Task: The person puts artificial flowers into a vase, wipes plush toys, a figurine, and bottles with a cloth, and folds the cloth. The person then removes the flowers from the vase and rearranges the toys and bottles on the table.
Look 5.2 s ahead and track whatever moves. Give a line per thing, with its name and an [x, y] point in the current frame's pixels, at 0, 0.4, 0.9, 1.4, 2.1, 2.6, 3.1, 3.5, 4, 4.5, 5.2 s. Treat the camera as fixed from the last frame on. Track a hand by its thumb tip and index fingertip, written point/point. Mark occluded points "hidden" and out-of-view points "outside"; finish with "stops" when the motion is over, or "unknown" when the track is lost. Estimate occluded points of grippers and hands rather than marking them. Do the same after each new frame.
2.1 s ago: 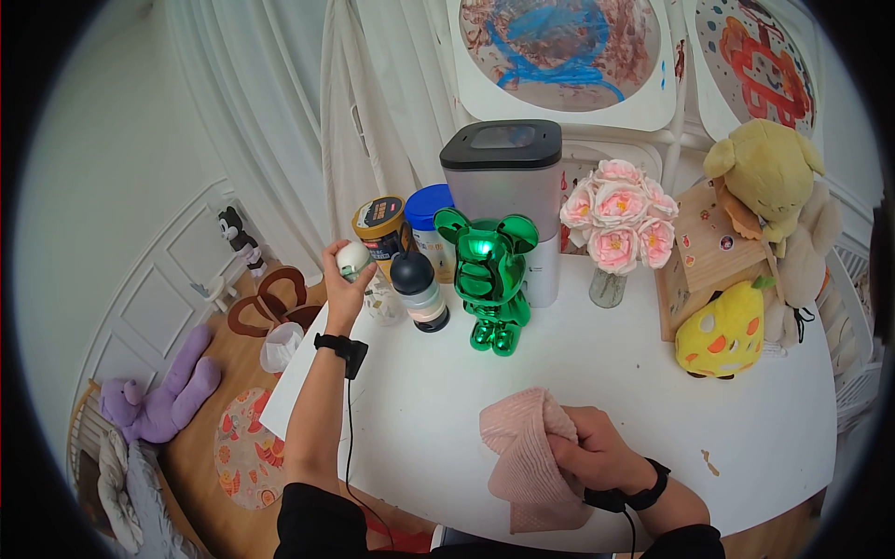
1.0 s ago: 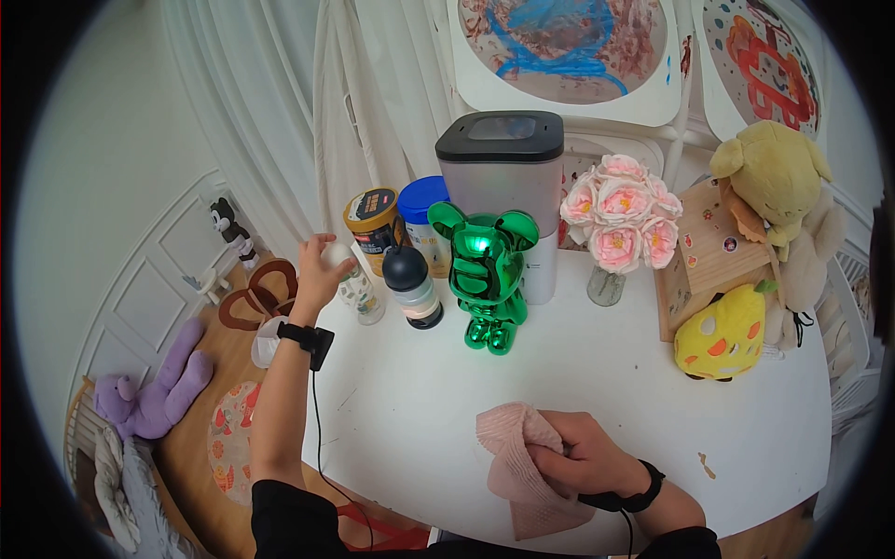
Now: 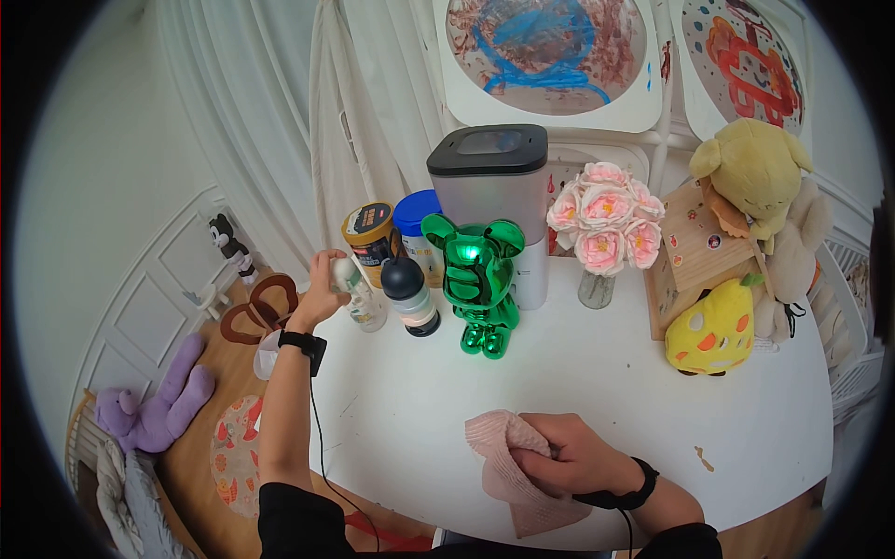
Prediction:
pink ribbed cloth: [519, 472] [517, 480] [538, 456] [564, 498] [581, 425] [579, 488] [584, 461] [585, 455] [591, 460] [579, 489] [580, 488]
left hand: [354, 292]/[341, 259] [362, 288]/[347, 251] [508, 455]/[510, 401] [577, 441]/[568, 440] [452, 402]/[461, 384] [478, 544]/[492, 536] [510, 428]/[506, 426] [515, 419]/[519, 403] [519, 439]/[521, 418] [516, 464]/[541, 432] [577, 475]/[594, 459]
right hand: [514, 457]/[508, 449] [513, 464]/[507, 457] [585, 409]/[540, 412] outside/[601, 516] [747, 412]/[751, 405] [655, 539]/[653, 532] [659, 430]/[659, 428] [658, 426]/[662, 420] [667, 429]/[673, 417] [656, 450]/[660, 433] [583, 492]/[605, 463]

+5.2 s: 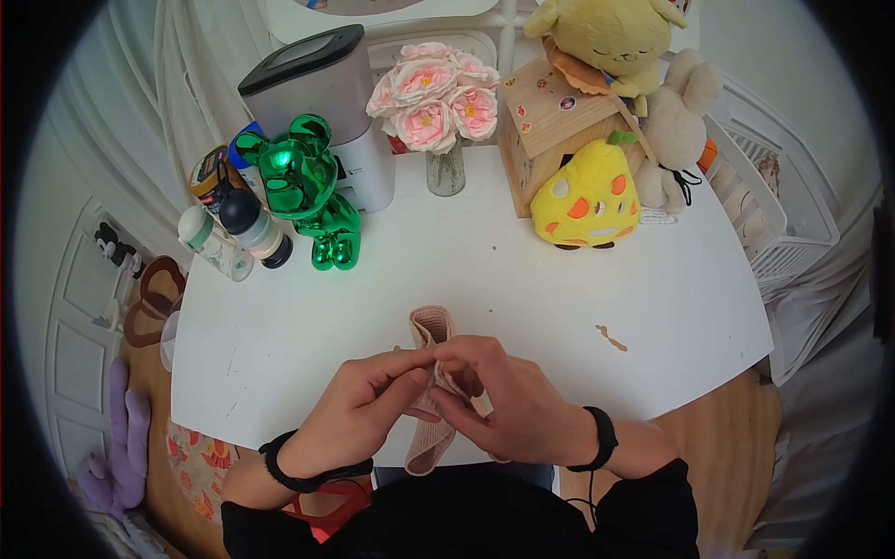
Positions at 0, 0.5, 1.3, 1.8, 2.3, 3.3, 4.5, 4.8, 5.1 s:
pink ribbed cloth: [432, 390] [440, 359] [410, 404] [320, 400] [202, 349] [202, 323] [203, 333] stops
left hand: [423, 374]/[447, 352] [402, 373]/[409, 309] [376, 410]/[384, 376] [284, 373]/[299, 354] [168, 324]/[172, 317] [232, 328]/[209, 298] [367, 426]/[372, 409] [373, 423]/[375, 415] [374, 423]/[378, 415]
right hand: [439, 395]/[445, 353] [475, 388]/[480, 333] [433, 404]/[422, 376] [394, 378]/[385, 349] [315, 416]/[306, 401] [379, 418]/[375, 413] [435, 165]/[473, 138] [425, 158]/[441, 133] [430, 158]/[442, 135]

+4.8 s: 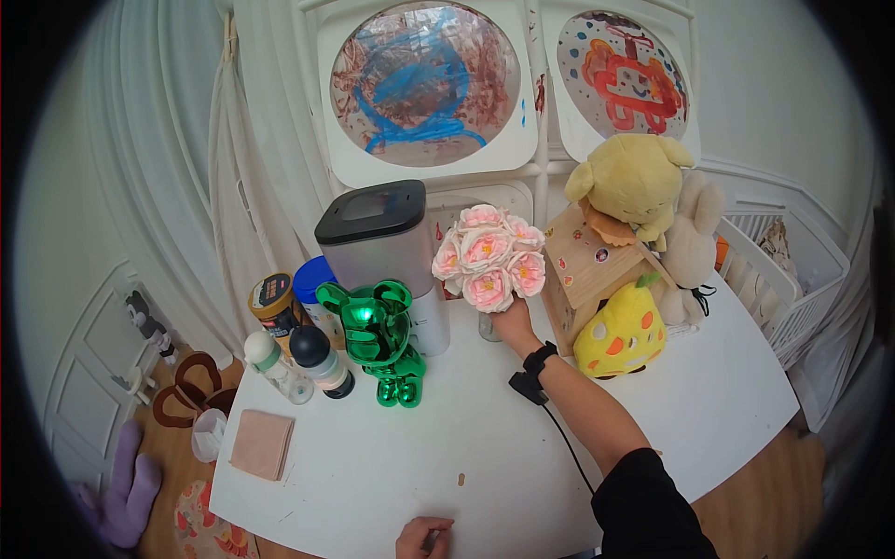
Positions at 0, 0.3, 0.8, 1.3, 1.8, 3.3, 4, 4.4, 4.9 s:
clear glass vase: [489, 326] [491, 327] [494, 334] hidden hidden [430, 525] [418, 527] stops
bunch of pink artificial flowers: [488, 257] [489, 259] [490, 263] [479, 455] [451, 543] [356, 518] [337, 516] [345, 399] [490, 376]
left hand: [442, 535]/[445, 529] [443, 536]/[448, 528] [444, 534]/[448, 529] [467, 534]/[460, 507] [475, 534]/[472, 505] [399, 480]/[391, 442] [379, 453]/[378, 406] [371, 424]/[376, 369] [477, 398]/[482, 405]
right hand: [480, 309]/[493, 285] [485, 309]/[493, 286] [487, 324]/[496, 295] [496, 508]/[479, 474] outside/[479, 527] [534, 418]/[538, 389] [399, 539]/[373, 513] [406, 491]/[380, 472] [522, 399]/[522, 384]

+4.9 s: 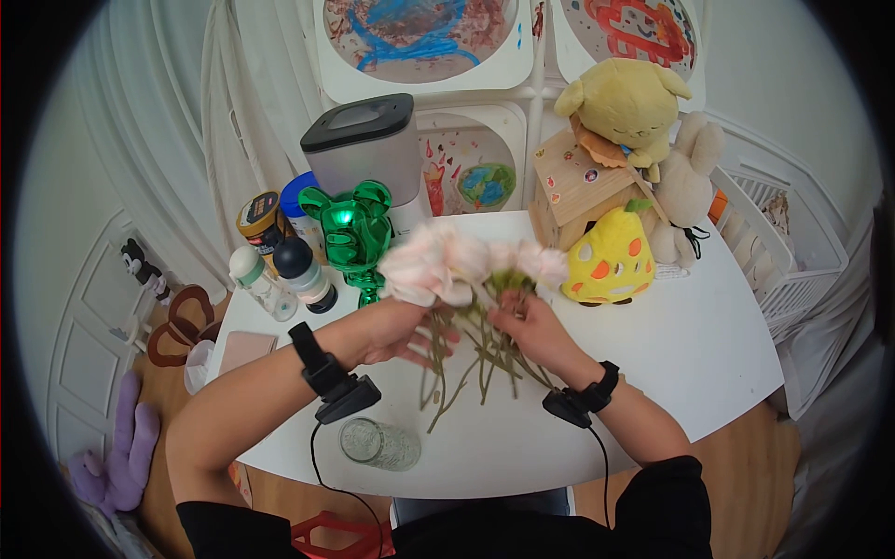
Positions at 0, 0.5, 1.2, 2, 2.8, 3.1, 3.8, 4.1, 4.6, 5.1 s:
clear bottle with white and green cap: [262, 284] [262, 284] [262, 284] [262, 284] [262, 284] [260, 275] [249, 425] [248, 408] stops
clear glass vase: [380, 444] [380, 444] [379, 444] [458, 249] [443, 247] stops
bunch of pink artificial flowers: [466, 279] [484, 297] [423, 315] [329, 331] stops
bottle with dark blue cap: [305, 275] [305, 275] [305, 275] [305, 275] [305, 275] [305, 275] [307, 276] [283, 303] [272, 365] [272, 365]
left hand: [451, 301]/[458, 313] [431, 337]/[416, 334] [390, 472]/[365, 408] [392, 435]/[369, 393] [253, 297]/[215, 268] [257, 271]/[225, 246] [250, 434]/[203, 402] [249, 413]/[205, 382] [253, 406]/[207, 380] [251, 406]/[204, 382]
right hand: [499, 309]/[500, 294] [530, 323]/[534, 324] [449, 366]/[444, 346] [444, 250]/[477, 193] [430, 229]/[431, 191] [375, 232]/[361, 203] [272, 262]/[301, 227] [258, 304]/[264, 270] [254, 346]/[244, 300] [356, 181]/[368, 189]

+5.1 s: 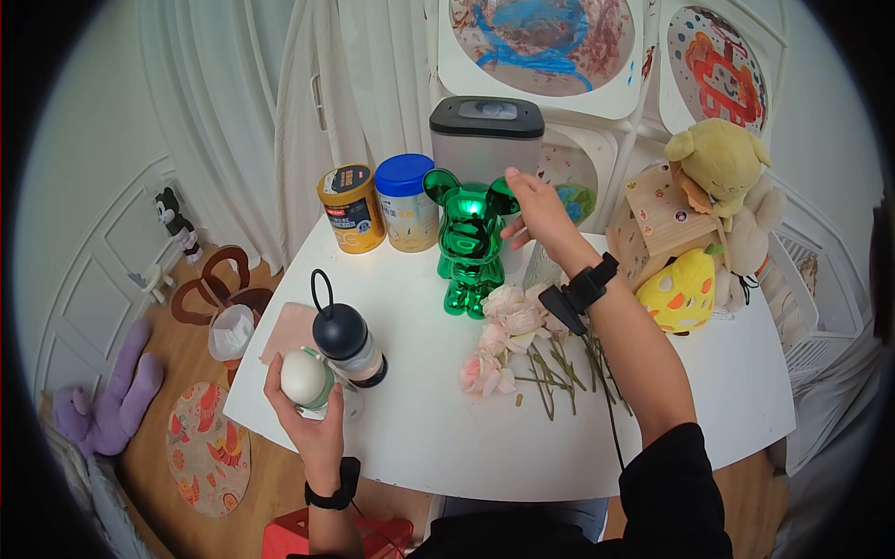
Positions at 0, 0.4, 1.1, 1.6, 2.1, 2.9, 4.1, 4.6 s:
shiny green bear figurine: [470, 240] [463, 243] [417, 248] stops
pale yellow dog plush: [717, 168] [717, 168] [717, 168] [717, 168] [717, 168] [753, 155] [754, 388] [764, 367]
yellow spotted fruit plush: [678, 292] [678, 292] [678, 292] [678, 292] [678, 292] [678, 292] [696, 303] [676, 430]
left hand: [334, 390]/[279, 357] [332, 396]/[275, 365] [338, 385]/[281, 355] [322, 409]/[255, 382] [489, 429]/[494, 407] [563, 443]/[577, 418] [685, 303]/[682, 296] [704, 415]/[719, 367]
right hand: [505, 175]/[502, 186] [502, 168]/[489, 173] [448, 165]/[437, 184] [565, 280]/[559, 266] [766, 229]/[773, 218] [747, 174]/[777, 158] [762, 389]/[762, 384] [777, 290]/[786, 275]

